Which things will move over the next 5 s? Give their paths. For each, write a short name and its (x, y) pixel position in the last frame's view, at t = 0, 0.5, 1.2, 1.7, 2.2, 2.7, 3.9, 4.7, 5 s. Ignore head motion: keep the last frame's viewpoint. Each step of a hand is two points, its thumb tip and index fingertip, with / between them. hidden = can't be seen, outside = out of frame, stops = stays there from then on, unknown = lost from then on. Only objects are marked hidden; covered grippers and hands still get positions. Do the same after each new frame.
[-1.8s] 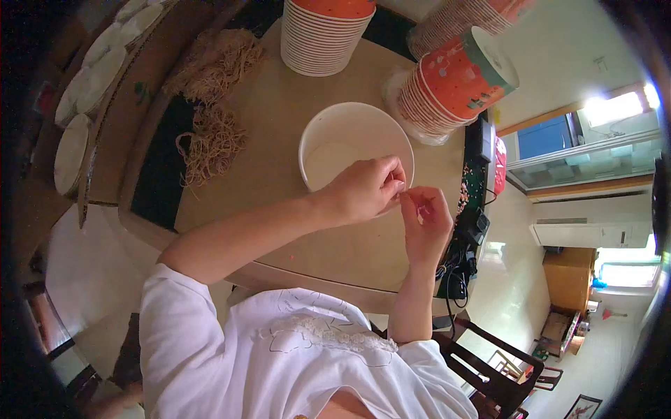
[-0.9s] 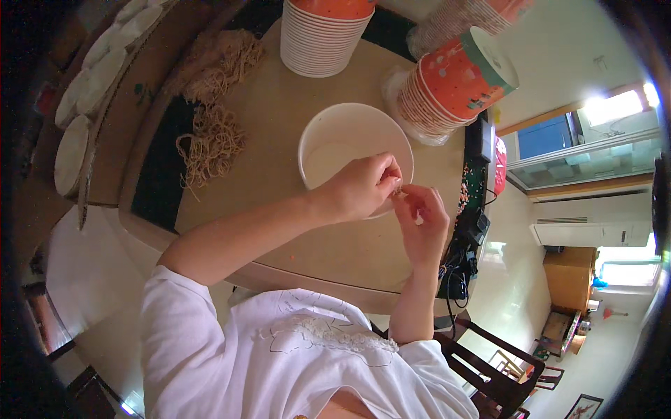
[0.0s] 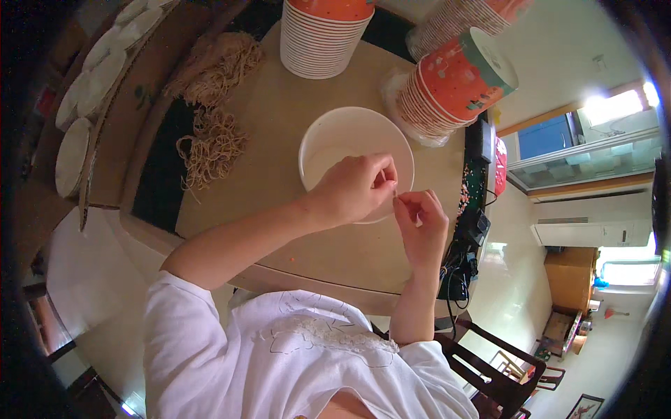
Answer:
orange paper bucket with white inside: (354, 155) (354, 155) (354, 155) (354, 155) (365, 153) (366, 157) (388, 159) (385, 177) (386, 186)
piece of beige twine: (395, 194) (395, 194) (386, 194) (385, 192) (388, 190) (394, 203) (420, 199) (470, 214) (474, 204)
left hand: (391, 184)/(384, 180) (388, 189)/(384, 185) (380, 198)/(379, 188) (377, 194)/(374, 188) (378, 183)/(376, 178) (372, 228)/(374, 219) (397, 221)/(396, 218) (360, 234)/(364, 227) (378, 240)/(382, 234)
right hand: (396, 203)/(401, 199) (398, 203)/(401, 201) (396, 203)/(398, 201) (390, 202)/(396, 197) (392, 201)/(396, 201) (412, 193)/(410, 193) (448, 207)/(461, 187) (537, 199)/(550, 189) (533, 196)/(542, 182)

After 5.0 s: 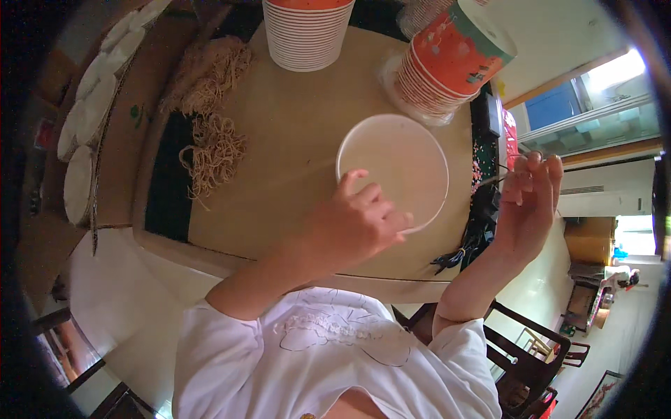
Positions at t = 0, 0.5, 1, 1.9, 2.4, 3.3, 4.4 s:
orange paper bucket with white inside: (392, 173) (380, 191) (351, 170) (359, 162) (359, 162) (352, 155) (350, 172)
piece of beige twine: (484, 183) (486, 181) (438, 187) (348, 183) (332, 199) (392, 207) (396, 224)
left hand: (389, 229)/(393, 223) (321, 213)/(327, 213) (285, 170)/(299, 169) (425, 211)/(426, 206) (415, 200)/(403, 206) (380, 198)/(390, 166) (392, 202)/(393, 199)
right hand: (545, 171)/(553, 155) (514, 183)/(516, 166) (462, 194)/(467, 188) (450, 215)/(448, 196) (412, 221)/(416, 212) (405, 179)/(407, 173) (402, 202)/(407, 195)

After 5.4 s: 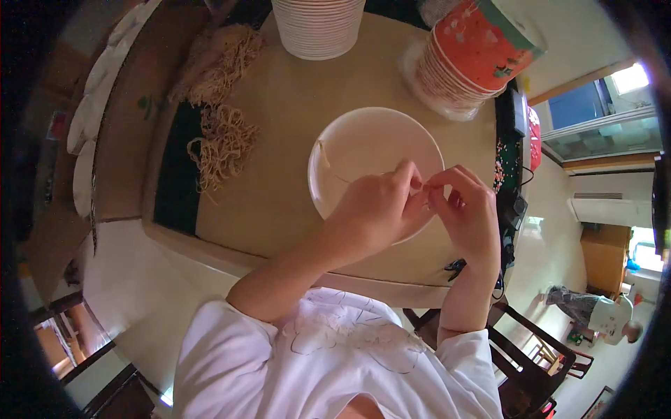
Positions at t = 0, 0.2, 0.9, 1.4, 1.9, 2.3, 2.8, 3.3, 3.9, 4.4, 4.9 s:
orange paper bucket with white inside: (374, 168) (377, 170) (381, 159) (380, 154) (361, 172) stops
piece of beige twine: (344, 180) (352, 181) (334, 128) (331, 125) (423, 202) (426, 191) (423, 200) (425, 199) (415, 200) (421, 196) (426, 200)
left hand: (425, 205)/(411, 186) (419, 207)/(409, 194) (424, 213)/(420, 206) (419, 200)/(410, 198) (424, 191)/(422, 199) (421, 191)/(419, 200) (415, 201)/(415, 197) (414, 204)/(418, 198) (410, 193)/(410, 191) (411, 197)/(411, 192) (414, 196)/(415, 192)
right hand: (432, 193)/(432, 185) (433, 197)/(432, 188) (436, 183)/(433, 184) (430, 187)/(426, 182) (424, 205)/(432, 202) (423, 203)/(429, 193) (421, 207)/(425, 201) (421, 203)/(425, 202) (411, 208)/(420, 203) (418, 203)/(428, 196) (419, 203)/(427, 200)

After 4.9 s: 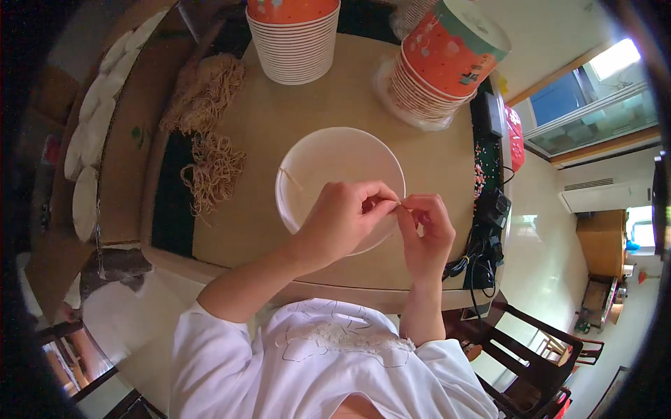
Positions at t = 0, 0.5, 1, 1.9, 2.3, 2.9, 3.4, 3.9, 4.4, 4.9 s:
orange paper bucket with white inside: (340, 184) (340, 184) (340, 184) (338, 207) (341, 213) (357, 219) (365, 214) outside (513, 22) (506, 6)
piece of beige twine: (404, 206) (398, 203) (389, 196) (403, 209) (411, 208) (417, 184) (330, 158) hidden hidden hidden
left hand: (392, 204)/(393, 200) (388, 199)/(387, 199) (379, 180)/(377, 185) (393, 201)/(389, 198) (396, 206)/(395, 203) (351, 198)/(360, 169) (323, 160)/(316, 162) unknown
right hand: (398, 210)/(405, 207) (399, 211)/(406, 205) (394, 212)/(398, 210) (399, 209)/(404, 201) (406, 212)/(413, 206) (416, 189)/(417, 182) (414, 171)/(414, 167) (581, 15)/(578, 5) (539, 77)/(534, 65) (556, 67)/(540, 64)

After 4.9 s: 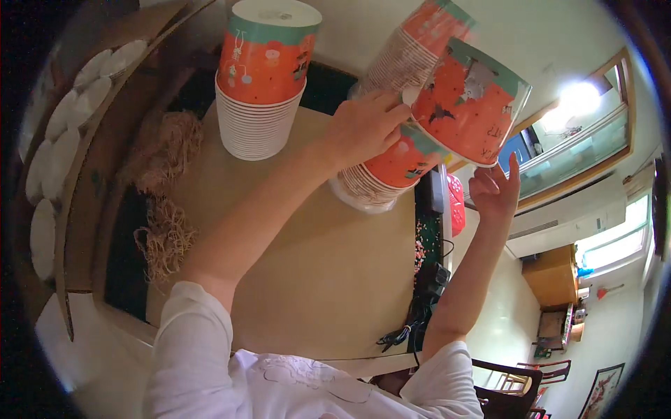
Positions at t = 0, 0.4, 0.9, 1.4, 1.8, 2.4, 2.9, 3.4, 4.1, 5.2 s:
orange paper bucket with white inside: (470, 103) (474, 45) (445, 107) (417, 139) (403, 141) (412, 144) stops
orange paper bucket with white inside: (267, 54) (267, 54) (267, 54) (267, 54) (267, 54) (267, 54) (267, 54) (267, 54) (267, 54) (414, 153)
left hand: (398, 129)/(403, 119) (375, 109)/(382, 91) (405, 115)/(397, 89) (349, 156)/(341, 143) (316, 205)/(317, 196) (320, 207)/(321, 203) (319, 204)/(320, 202) (320, 206)/(321, 203) (230, 107)/(224, 99) (154, 129)/(170, 96)
right hand: (506, 155)/(491, 155) (510, 98)/(505, 89) (477, 150)/(468, 153) (478, 108)/(484, 87) (414, 134)/(418, 109) (350, 224)/(347, 211) (329, 240)/(326, 226) (334, 236)/(329, 226) (337, 168)/(336, 155) (491, 171)/(507, 140)

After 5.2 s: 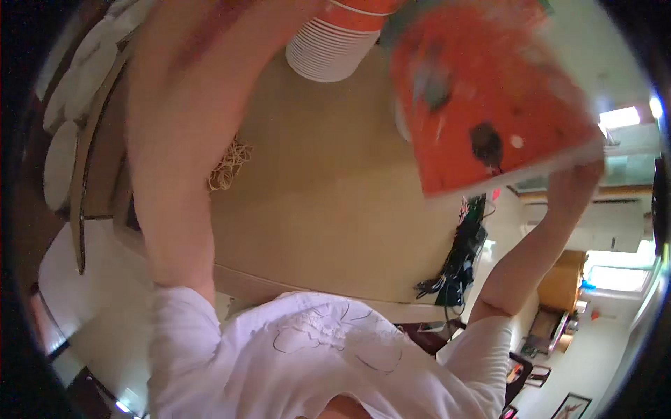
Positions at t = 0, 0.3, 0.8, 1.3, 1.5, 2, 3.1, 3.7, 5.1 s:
orange paper bucket with white inside: (488, 94) (416, 195) (402, 185) stops
left hand: outside outside outside (283, 296)/(287, 286) (217, 217)/(214, 209) (109, 137)/(106, 118) (195, 130)/(189, 127) (184, 132)/(182, 131) (317, 281)/(314, 278)
right hand: (557, 128)/(571, 106) (452, 178)/(459, 159) (426, 220)/(438, 203) (376, 236)/(383, 215) (407, 250)/(413, 239) (444, 264)/(441, 259) (421, 281)/(422, 278) (415, 283)/(415, 281) (326, 245)/(307, 240)

